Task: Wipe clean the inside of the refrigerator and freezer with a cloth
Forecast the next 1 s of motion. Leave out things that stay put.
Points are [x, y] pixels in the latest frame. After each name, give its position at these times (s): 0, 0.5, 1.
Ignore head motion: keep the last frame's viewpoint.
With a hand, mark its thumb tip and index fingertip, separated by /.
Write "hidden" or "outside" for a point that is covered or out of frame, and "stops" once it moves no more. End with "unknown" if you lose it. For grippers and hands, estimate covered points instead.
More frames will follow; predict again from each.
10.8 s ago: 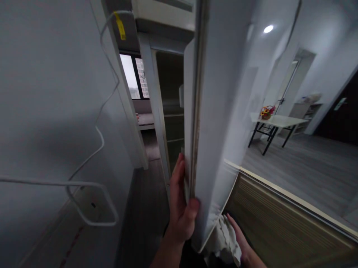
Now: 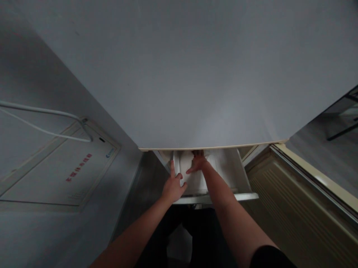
white cleaning cloth: [197, 171] [201, 170] [206, 166]
right hand: [187, 173]/[192, 160] [200, 176]/[203, 156] [200, 170]/[205, 153]

